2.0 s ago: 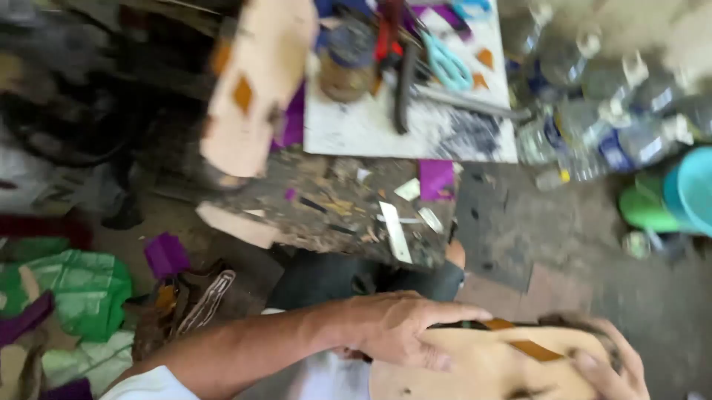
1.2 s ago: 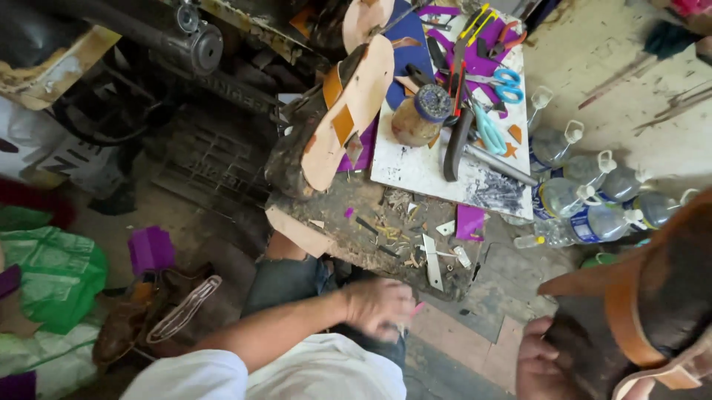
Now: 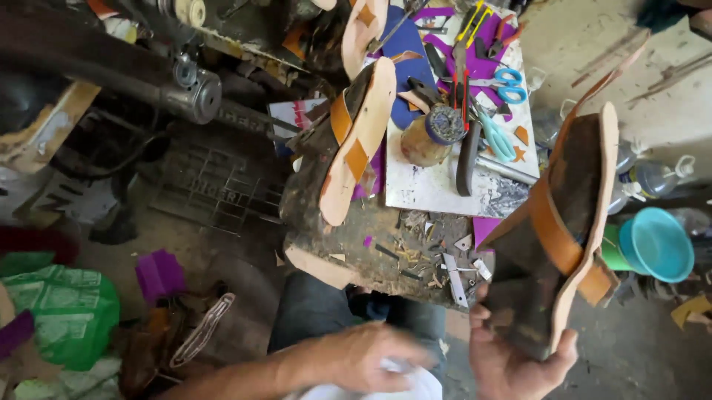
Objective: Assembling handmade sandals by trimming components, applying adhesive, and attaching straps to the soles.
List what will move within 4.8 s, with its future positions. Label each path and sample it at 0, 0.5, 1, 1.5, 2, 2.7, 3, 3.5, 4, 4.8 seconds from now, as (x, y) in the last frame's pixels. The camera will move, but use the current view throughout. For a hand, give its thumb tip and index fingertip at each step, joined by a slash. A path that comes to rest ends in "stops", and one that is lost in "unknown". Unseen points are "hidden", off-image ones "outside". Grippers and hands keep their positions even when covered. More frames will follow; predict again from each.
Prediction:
tan sandal with orange strap on a dark shoe last: (554, 233) (445, 179) (497, 188) (506, 162) (518, 163) (518, 163) (518, 163) (518, 163) (518, 163) (496, 168)
glass jar of amber glue: (429, 139) (463, 168) (501, 202) (547, 298) (506, 377) (382, 297) (441, 283) (514, 213) stops
round dark blue jar lid: (446, 123) (487, 156) (534, 193) (589, 300) (559, 375) (525, 215) (526, 225) (569, 171) (501, 127) (503, 127)
stained white work board: (465, 133) (465, 133) (465, 133) (465, 133) (465, 133) (498, 149) (502, 158) (510, 154) stops
left hand: (406, 373)/(410, 364) (374, 262)/(352, 157) (428, 235)/(399, 153) (481, 195)/(436, 129) outside/(505, 365) (414, 338)/(400, 263) (473, 323)/(463, 255) (521, 237)/(518, 185) (504, 213)/(505, 158) (436, 174)/(429, 98)
right hand: (572, 335)/(537, 273) (443, 298)/(437, 241) (504, 190)/(523, 164) (561, 288)/(589, 285) (588, 381)/(556, 344) (549, 198)/(551, 182) (533, 215)/(540, 194) (553, 166)/(563, 149) (503, 119)/(519, 99) (453, 159)/(447, 163)

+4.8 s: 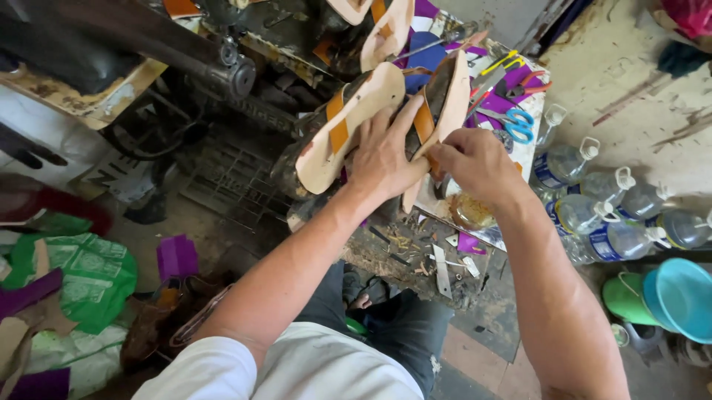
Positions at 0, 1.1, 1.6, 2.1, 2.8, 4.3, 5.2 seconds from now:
tan sandal with orange strap on a dark shoe last: (436, 122) (377, 170) (320, 175) (319, 180) (357, 198) (418, 214) (425, 218)
left hand: (420, 165)/(418, 97) (358, 217)/(377, 164) (337, 214)/(370, 171) (345, 189)/(377, 161) (378, 203)/(395, 169) (387, 199)/(403, 172) (396, 202)/(410, 176)
right hand: (434, 150)/(432, 157) (515, 233)/(496, 202) (536, 204)/(512, 179) (579, 235)/(552, 202) (455, 272)/(413, 211) (461, 271)/(423, 202) (462, 260)/(421, 199)

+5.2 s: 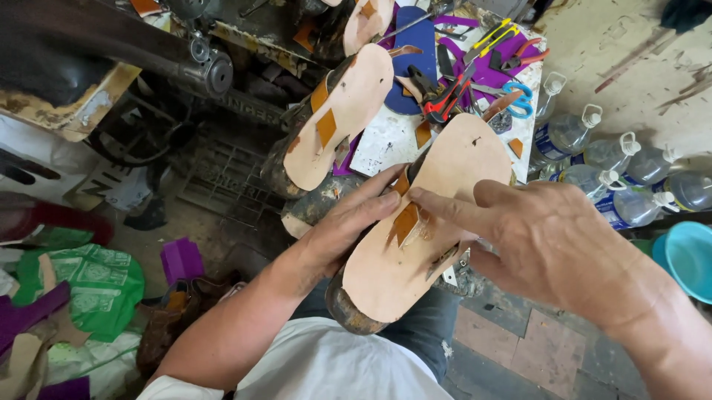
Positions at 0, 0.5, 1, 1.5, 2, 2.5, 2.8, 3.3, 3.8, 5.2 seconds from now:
tan sandal with orange strap on a dark shoe last: (425, 222) (423, 213) (419, 212) (410, 212) (388, 208) (387, 203) (398, 207) (402, 212) (399, 213) (405, 164)
left hand: (395, 196)/(408, 165) (395, 188)/(399, 158) (393, 193)/(400, 155) (387, 193)/(396, 158) (361, 195)/(380, 158) (355, 185)/(374, 152) (368, 189)/(384, 154) (373, 193)/(396, 162) (373, 197)/(391, 161) (393, 216)/(356, 145)
right hand: (470, 250)/(421, 191) (464, 281)/(415, 231) (454, 293)/(408, 242) (488, 269)/(460, 216) (504, 221)/(502, 189) (536, 213)/(524, 198) (521, 239)/(492, 197) (466, 253)/(423, 207) (464, 256)/(428, 233) (465, 277)/(449, 196)

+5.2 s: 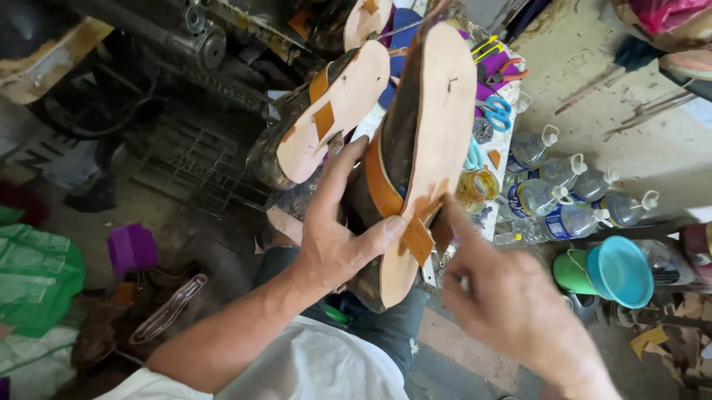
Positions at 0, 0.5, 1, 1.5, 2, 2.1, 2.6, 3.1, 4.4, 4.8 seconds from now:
tan sandal with orange strap on a dark shoe last: (412, 167) (407, 155) (396, 157) (396, 149) (405, 152) (405, 149) (401, 155) (400, 166) (360, 189) (377, 206)
left hand: (397, 217)/(362, 142) (387, 213)/(352, 135) (377, 206)/(341, 133) (383, 201)/(343, 129) (388, 202)/(348, 129) (389, 204)/(348, 130) (375, 183)/(351, 123) (389, 249)/(398, 149) (353, 243)/(372, 175) (370, 266)/(399, 198)
right hand: (454, 280)/(444, 201) (433, 277)/(431, 196) (420, 280)/(419, 208) (424, 282)/(421, 219) (414, 267)/(420, 197) (416, 265)/(430, 193) (420, 300)/(406, 229) (432, 302)/(537, 245) (537, 238)/(523, 213) (470, 238)/(442, 216)

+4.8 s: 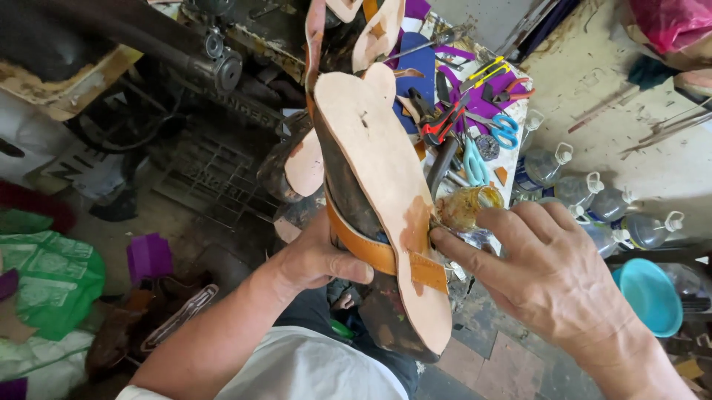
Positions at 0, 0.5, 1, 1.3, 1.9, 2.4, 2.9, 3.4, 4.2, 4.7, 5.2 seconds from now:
tan sandal with orange strap on a dark shoe last: (378, 217) (391, 220) (391, 215) (397, 218) (401, 218) (399, 216) (399, 220) (371, 195) (366, 202) (379, 212) (390, 222)
left hand: (370, 274)/(400, 209) (380, 281)/(409, 212) (375, 260)/(402, 209) (376, 241)/(404, 202) (377, 237)/(409, 201) (376, 230)/(405, 189) (373, 230)/(406, 197) (355, 238)/(386, 194) (349, 233)/(382, 187) (355, 240)/(395, 194) (359, 247)/(397, 202)
right hand: (469, 250)/(441, 228) (478, 257)/(447, 222) (486, 275)/(472, 258) (464, 245)/(477, 248) (463, 245)/(463, 224) (467, 245)/(461, 243) (463, 249)/(470, 224) (500, 243)/(488, 204) (516, 312)/(493, 258) (468, 318)/(436, 252) (458, 322)/(430, 249)

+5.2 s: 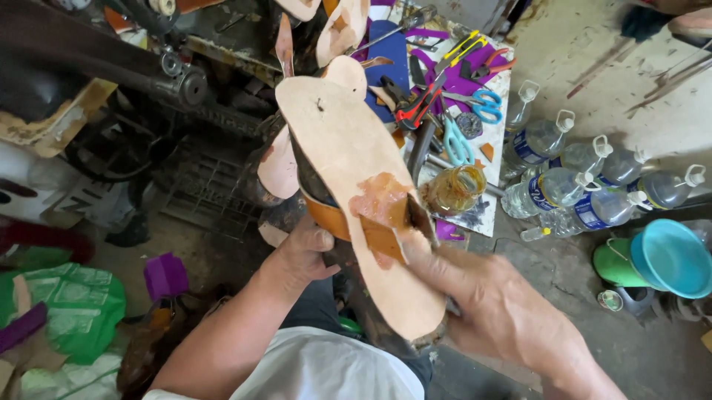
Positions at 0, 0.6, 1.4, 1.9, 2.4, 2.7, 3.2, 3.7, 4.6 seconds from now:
tan sandal with orange strap on a dark shoe last: (362, 211) (361, 208) (356, 207) (317, 193) (269, 191) (313, 234) (312, 254) (283, 206) (258, 183)
left hand: (331, 240)/(370, 191) (334, 231)/(374, 191) (330, 235)/(368, 198) (305, 245)/(338, 174) (263, 162)/(339, 176) (303, 167)/(339, 168) (315, 204)/(335, 177) (296, 184)/(333, 175) (287, 176)/(334, 173)
right hand: (441, 303)/(399, 234) (450, 282)/(431, 235) (431, 302)/(406, 243) (484, 220)/(464, 179) (487, 194)/(479, 166) (481, 212)/(478, 200) (423, 280)/(413, 208) (390, 260)/(373, 202) (456, 205)/(494, 150)

